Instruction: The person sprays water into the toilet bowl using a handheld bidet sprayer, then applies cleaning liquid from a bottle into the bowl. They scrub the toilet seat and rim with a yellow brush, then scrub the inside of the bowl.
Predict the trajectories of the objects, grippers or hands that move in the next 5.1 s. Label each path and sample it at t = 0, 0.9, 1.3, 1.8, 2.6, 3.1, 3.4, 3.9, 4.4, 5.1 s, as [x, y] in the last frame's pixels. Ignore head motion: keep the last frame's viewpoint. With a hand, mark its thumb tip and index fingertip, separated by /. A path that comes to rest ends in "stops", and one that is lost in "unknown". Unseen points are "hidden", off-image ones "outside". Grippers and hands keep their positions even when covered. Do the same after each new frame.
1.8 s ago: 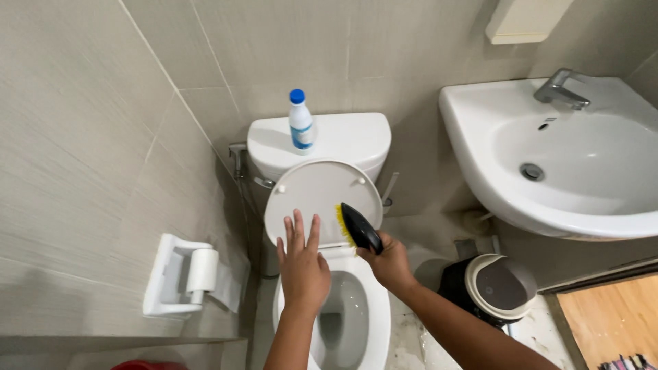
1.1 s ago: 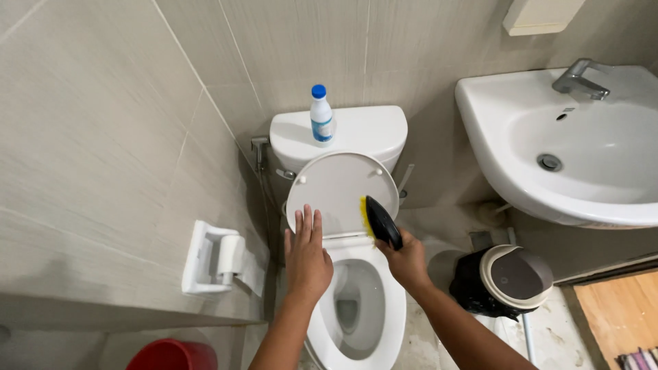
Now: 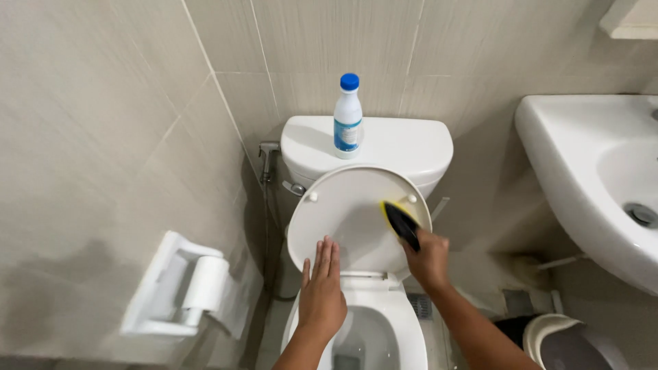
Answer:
black scrub brush with yellow bristles: [401, 224] [367, 254] [398, 237] [408, 238] [376, 256] [352, 205] [322, 251] [393, 211] [376, 265] outside
left hand: [330, 288]/[332, 245] [331, 284]/[334, 244] [334, 286]/[336, 246] [338, 286]/[341, 247] [331, 288]/[333, 249] [301, 278]/[297, 244] [297, 289]/[291, 254] [303, 295]/[302, 258] [292, 305]/[294, 265] outside/[221, 354]
right hand: [402, 242]/[411, 244] [380, 267]/[378, 267] [406, 259]/[404, 254] [405, 256]/[409, 254] [384, 271]/[386, 269] [350, 222]/[360, 222] [332, 262]/[331, 263] [400, 231]/[401, 229] [368, 273]/[377, 279] outside/[383, 361]

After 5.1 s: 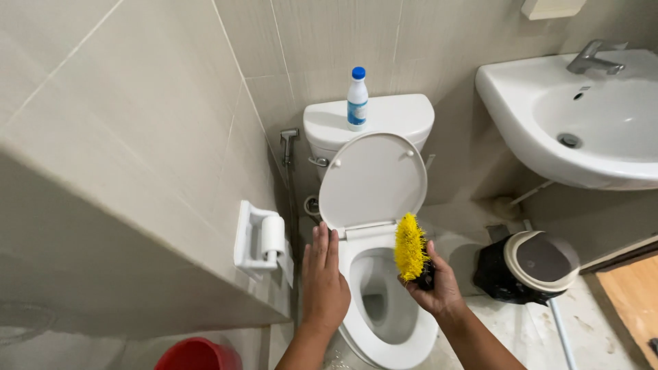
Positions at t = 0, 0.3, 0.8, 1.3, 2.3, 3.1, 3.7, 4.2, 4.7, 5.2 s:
black scrub brush with yellow bristles: [413, 251] [453, 288] [492, 344] [438, 343] [417, 346] [439, 307] [436, 298] [416, 261] [410, 248] [380, 254]
left hand: [333, 271]/[331, 230] [363, 313]/[362, 270] [396, 367]/[389, 318] [384, 369]/[373, 319] [395, 358]/[378, 330] [382, 318]/[360, 304] [372, 304]/[349, 291] [367, 302]/[345, 289] [366, 301]/[344, 287] [362, 300]/[340, 288]
right hand: [433, 243]/[414, 243] [475, 274]/[448, 275] [513, 330]/[488, 333] [454, 337]/[450, 341] [416, 357]/[423, 347] [440, 316]/[448, 310] [434, 309]/[444, 303] [416, 267]/[427, 262] [407, 257]/[418, 253] [374, 267]/[382, 259]

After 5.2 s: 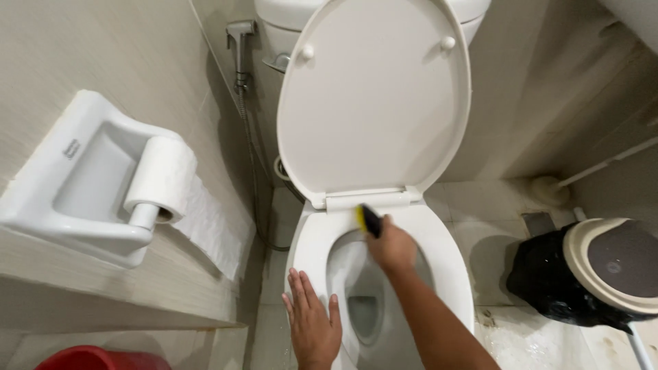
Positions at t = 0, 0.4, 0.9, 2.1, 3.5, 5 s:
black scrub brush with yellow bristles: [370, 221] [309, 252] outside [325, 345] outside [444, 7]
white toilet seat ring: [380, 294] [380, 294] [380, 294] [380, 294] [380, 294] [384, 139]
left hand: [332, 294]/[297, 271] [324, 293]/[292, 274] [284, 358]/[275, 329] outside/[277, 365] outside [368, 151]/[283, 29]
right hand: [359, 240]/[373, 229] [312, 267]/[323, 250] outside [320, 368]/[339, 351] outside outside/[467, 7]

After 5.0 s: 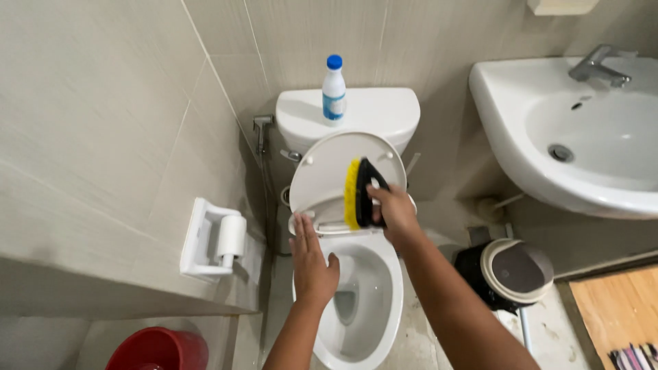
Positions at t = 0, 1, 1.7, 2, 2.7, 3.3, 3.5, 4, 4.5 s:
black scrub brush with yellow bristles: [363, 194] [380, 203] [352, 208] [358, 213] [359, 154] [374, 158] [340, 156] [388, 169] [401, 206]
white toilet seat ring: [350, 213] [343, 184] stops
left hand: [331, 255]/[302, 216] [335, 242]/[337, 196] [295, 234]/[306, 188] [289, 235]/[294, 185] [294, 217]/[279, 176] [304, 210]/[295, 171] [311, 212]/[303, 172] [334, 211]/[327, 173] [345, 216]/[334, 178]
right hand: [372, 187]/[372, 193] [379, 215]/[386, 214] [353, 223]/[362, 226] [361, 234]/[363, 231] [354, 170]/[354, 171] [368, 168]/[377, 173] [344, 170]/[344, 172] [384, 176]/[392, 184] [398, 204]/[404, 214]

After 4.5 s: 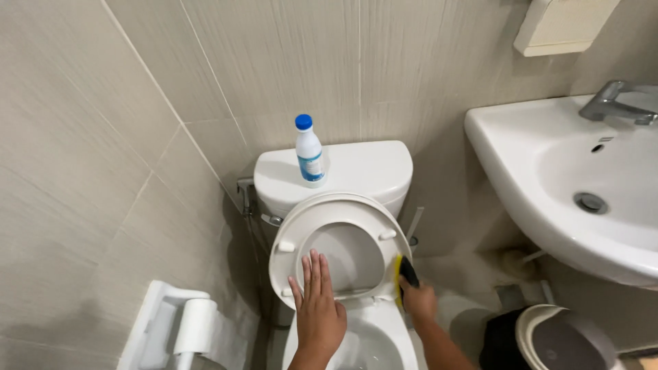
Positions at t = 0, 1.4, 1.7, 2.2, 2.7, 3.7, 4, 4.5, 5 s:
black scrub brush with yellow bristles: [406, 277] [395, 295] [361, 316] [291, 256] [314, 306] [317, 304] [387, 306] [396, 306] [397, 307]
left hand: [333, 303]/[319, 257] [328, 322]/[314, 283] [300, 326]/[286, 289] [259, 320]/[248, 285] [261, 328]/[250, 293] [286, 332]/[275, 301] [303, 334]/[295, 299] [325, 333]/[320, 298] [337, 329]/[332, 294]
right hand: [402, 275]/[411, 286] [406, 291]/[399, 297] [368, 306]/[366, 323] [288, 274]/[291, 267] [315, 317]/[319, 316] [318, 319]/[318, 318] [383, 318]/[387, 317] [395, 320]/[398, 321] [395, 321]/[399, 321]

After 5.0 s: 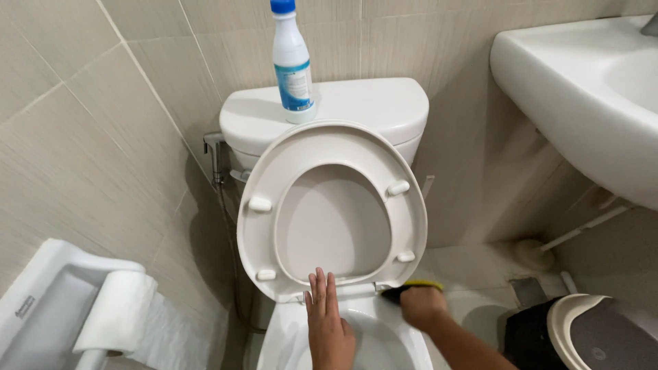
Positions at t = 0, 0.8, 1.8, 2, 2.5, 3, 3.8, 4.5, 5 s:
black scrub brush with yellow bristles: [409, 292] [409, 292] [366, 318] [345, 348] outside outside outside outside outside
left hand: [336, 319]/[327, 271] [334, 337]/[344, 293] [230, 365]/[234, 299] outside/[194, 314] outside unknown
right hand: [408, 309]/[413, 310] [410, 307]/[411, 307] [361, 333]/[382, 338] [333, 363]/outside outside outside outside outside outside

